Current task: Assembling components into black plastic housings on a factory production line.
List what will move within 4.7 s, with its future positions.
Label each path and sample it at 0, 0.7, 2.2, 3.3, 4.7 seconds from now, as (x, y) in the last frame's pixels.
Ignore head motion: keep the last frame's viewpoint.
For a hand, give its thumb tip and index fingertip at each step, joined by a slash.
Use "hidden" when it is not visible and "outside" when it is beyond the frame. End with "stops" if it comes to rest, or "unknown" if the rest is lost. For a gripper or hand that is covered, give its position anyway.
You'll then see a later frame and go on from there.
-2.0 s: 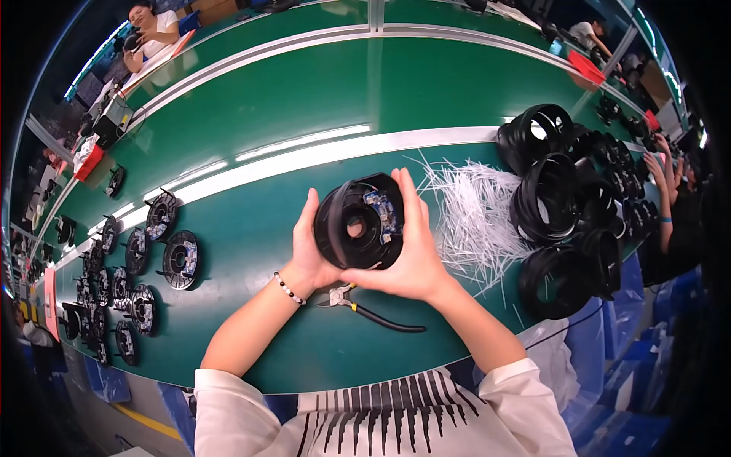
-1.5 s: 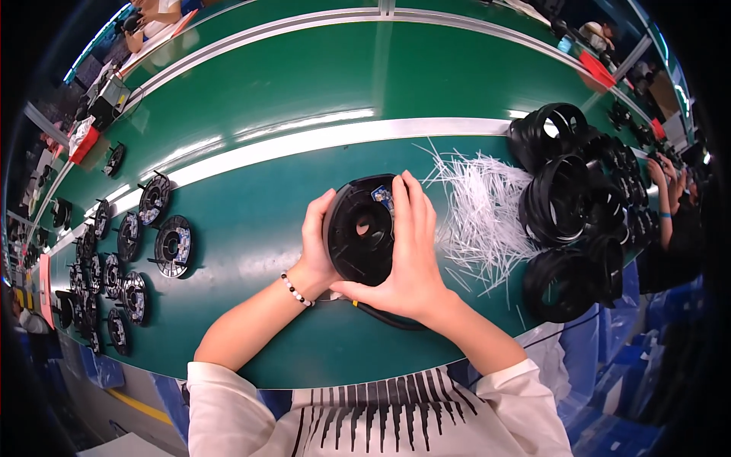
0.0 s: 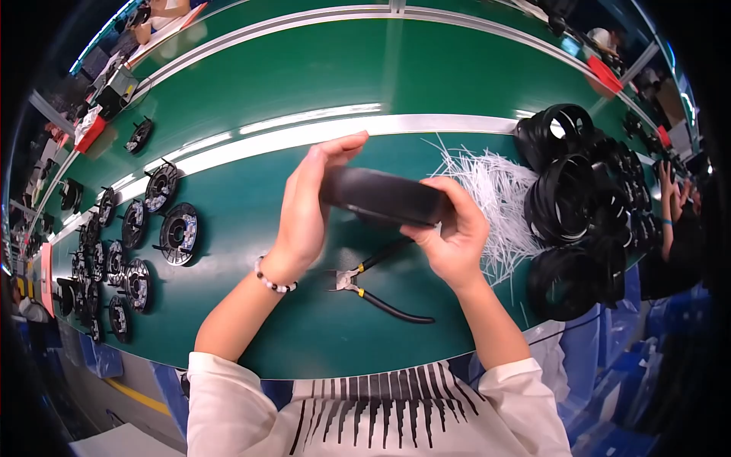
black disc with circuit board: (383, 210) hidden (349, 118) (395, 88) (395, 88)
black plastic housing ring: (383, 197) (388, 203) (341, 107) (395, 87) (395, 87)
black disc with circuit board: (179, 233) (179, 233) (179, 233) (174, 230) (328, 205)
black plastic housing ring: (564, 283) (564, 283) (564, 283) (559, 280) (369, 189)
left hand: (321, 149)/(353, 137) (382, 228)/(376, 182) (354, 122)/(339, 93) (162, 230)/(150, 215) (315, 231)/(306, 184)
right hand: (398, 230)/(421, 186) (405, 237)/(421, 188) (406, 208)/(441, 157) (536, 289)/(553, 291) (335, 245)/(393, 145)

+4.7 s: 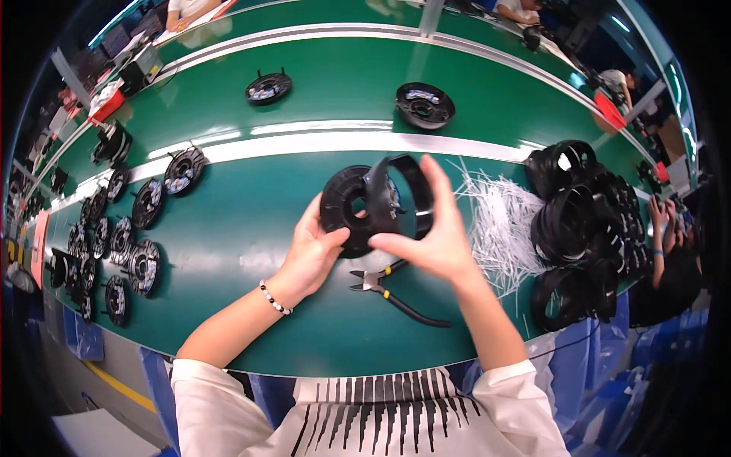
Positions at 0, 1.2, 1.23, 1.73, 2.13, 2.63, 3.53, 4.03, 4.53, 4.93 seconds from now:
black disc with circuit board: (359, 210) (390, 221) (390, 220) (405, 208) (421, 192) (498, 116) stops
black plastic housing ring: (400, 200) (390, 219) (390, 219) (403, 206) (420, 192) (498, 116) stops
black disc with circuit board: (268, 88) (268, 88) (268, 88) (268, 88) (268, 88) (268, 88) (344, 122) (343, 163) (380, 212) (360, 220)
black plastic housing ring: (561, 299) (561, 299) (561, 299) (561, 299) (561, 299) (561, 299) (508, 269) (406, 261) (391, 204) (364, 215)
left hand: (350, 232)/(344, 187) (337, 160)/(407, 190) (336, 160)/(406, 190) (347, 162)/(395, 174) (372, 148)/(397, 169) (394, 78)/(388, 87) (314, 131)/(308, 117) (327, 178)/(315, 156) (369, 252)/(377, 199) (322, 180)/(373, 188)
right hand: (374, 245)/(432, 161) (368, 281)/(412, 177) (369, 281)/(410, 178) (372, 264)/(407, 187) (416, 237)/(415, 203) (464, 287)/(468, 266) (476, 318)/(487, 316) (400, 298)/(416, 208) (369, 236)/(433, 170) (340, 261)/(408, 169)

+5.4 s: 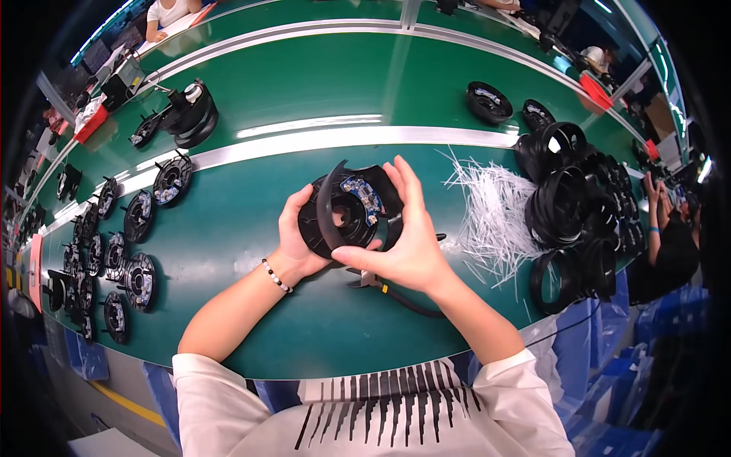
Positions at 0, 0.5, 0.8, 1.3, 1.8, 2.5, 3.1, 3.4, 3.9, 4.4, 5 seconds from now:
black disc with circuit board: (342, 215) (345, 216) (344, 221) (341, 227) (366, 201) (379, 129) (456, 95) stops
black plastic housing ring: (359, 209) (346, 216) (345, 218) (341, 225) (365, 198) (381, 126) (455, 96) stops
black and yellow cutting pliers: (385, 287) (385, 287) (385, 287) (385, 287) (385, 287) (385, 287) (389, 276) (403, 276) (430, 77) (425, 87) (416, 203)
black motor assembly with wires: (190, 114) (190, 114) (190, 114) (190, 114) (190, 114) (190, 114) (283, 82) (293, 78) (346, 82) (371, 108) (338, 75)
left hand: (307, 181)/(357, 179) (306, 178)/(354, 171) (301, 178)/(355, 180) (292, 176)/(357, 183) (331, 154)/(376, 166) (354, 100)/(367, 103) (286, 88)/(303, 95) (302, 102)/(307, 96) (340, 131)/(351, 113) (361, 150)/(373, 126) (336, 84)/(350, 82)
right hand: (343, 254)/(404, 160) (330, 260)/(384, 165) (331, 270)/(368, 162) (339, 276)/(355, 169) (374, 250)/(399, 171) (396, 253)/(399, 194) (416, 317)/(413, 249) (437, 292)/(424, 254) (455, 118)/(469, 69) (450, 123)/(458, 85) (427, 222)/(437, 184)

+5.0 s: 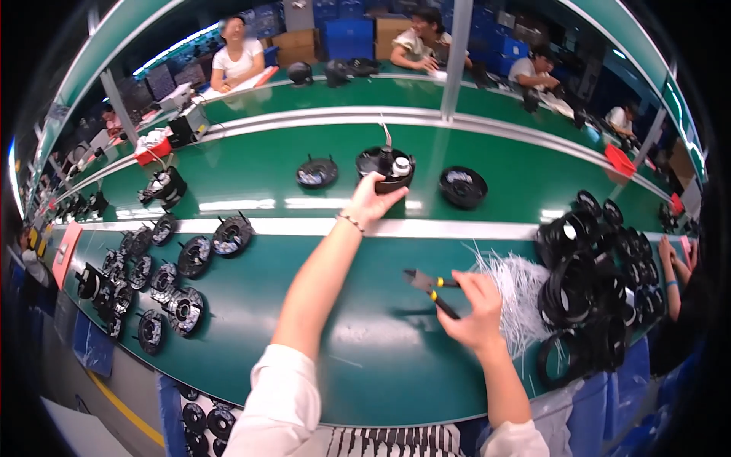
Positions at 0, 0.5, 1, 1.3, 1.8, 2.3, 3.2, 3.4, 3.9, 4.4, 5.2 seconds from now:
black and yellow cutting pliers: (437, 289) (394, 347) (383, 356) stops
black motor assembly with wires: (385, 168) (461, 188) stops
black disc with circuit board: (316, 173) (316, 173) (383, 183) (417, 212) (420, 244) (388, 239) (391, 279) (383, 288) (371, 287) (372, 290) (374, 266)
black plastic housing ring: (563, 360) (563, 360) (567, 353) (570, 349) (567, 356) (527, 337) (416, 282) (403, 289) (380, 290) (377, 293) (376, 266)
left hand: (383, 176)/(394, 175) (320, 157)/(297, 151) (319, 175)/(322, 177) (320, 206)/(322, 203) (339, 245)/(345, 231) (351, 259)/(346, 231) (399, 317)/(396, 274) (364, 274)/(405, 273) (351, 259)/(393, 266) (352, 263)/(387, 266) (354, 242)/(384, 233)
right hand: (447, 305)/(457, 274) (415, 360)/(403, 327) (515, 342)/(528, 332) (550, 351)/(570, 345) (548, 362)/(554, 365) (500, 367)/(504, 370) (391, 311)/(445, 255) (380, 328)/(429, 260) (361, 333)/(418, 260) (363, 330)/(398, 253) (347, 297)/(416, 243)

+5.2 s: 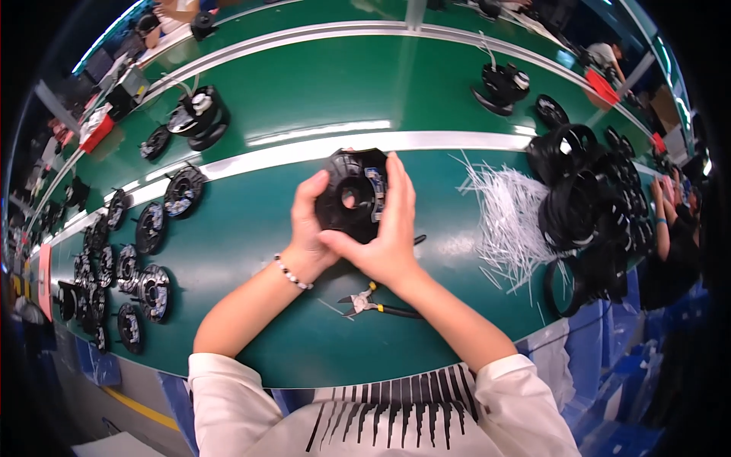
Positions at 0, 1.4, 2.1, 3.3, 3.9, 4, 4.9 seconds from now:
black and yellow cutting pliers: (378, 297) (378, 297) (378, 297) (378, 297) (376, 300) (385, 301) (444, 128)
black disc with circuit board: (352, 197) (321, 98) (389, 96) (438, 80) (548, 118) stops
black plastic housing ring: (352, 194) (321, 97) (389, 99) (439, 83) (548, 118) stops
black motor assembly with wires: (199, 117) (199, 117) (199, 117) (199, 117) (330, 78) (334, 77) (421, 143)
left hand: (319, 168)/(355, 152) (291, 99)/(295, 100) (342, 96)/(344, 96) (431, 114)/(433, 98) (334, 89)/(343, 94) (337, 93)/(343, 88) (387, 176)/(393, 160)
right hand: (321, 239)/(398, 160) (409, 334)/(391, 264) (425, 245)/(437, 192) (423, 240)/(446, 178) (417, 323)/(390, 271) (423, 319)/(397, 275) (461, 175)/(471, 128)

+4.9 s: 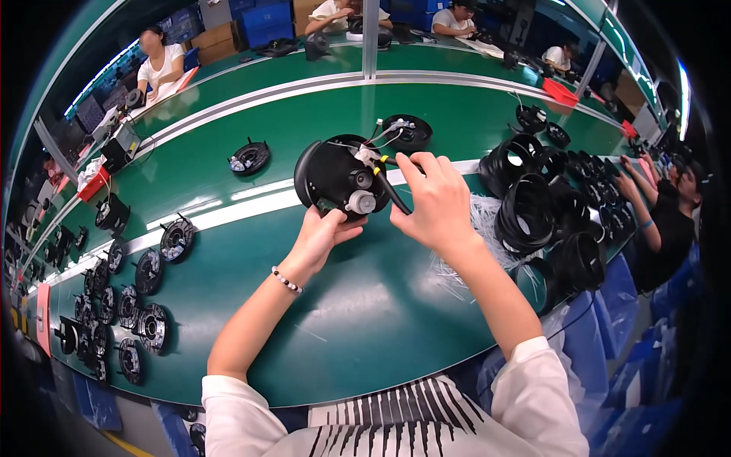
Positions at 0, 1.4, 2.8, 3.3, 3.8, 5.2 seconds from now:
black and yellow cutting pliers: (380, 163) (358, 309) stops
black motor assembly with wires: (342, 177) (403, 128) stops
black disc with circuit board: (249, 158) (260, 155) (298, 200) (314, 235) (321, 239) (366, 233)
black plastic housing ring: (533, 287) (533, 287) (386, 268) (325, 222) (322, 236) (369, 227)
left hand: (343, 213)/(350, 199) (260, 141)/(250, 130) (315, 214)/(301, 184) (296, 243)/(328, 219) (287, 213)/(321, 201) (326, 208)/(357, 225)
right hand: (403, 200)/(402, 159) (458, 295)/(469, 277) (383, 292)/(398, 214) (309, 260)/(358, 173) (320, 282)/(348, 181) (382, 272)/(374, 258)

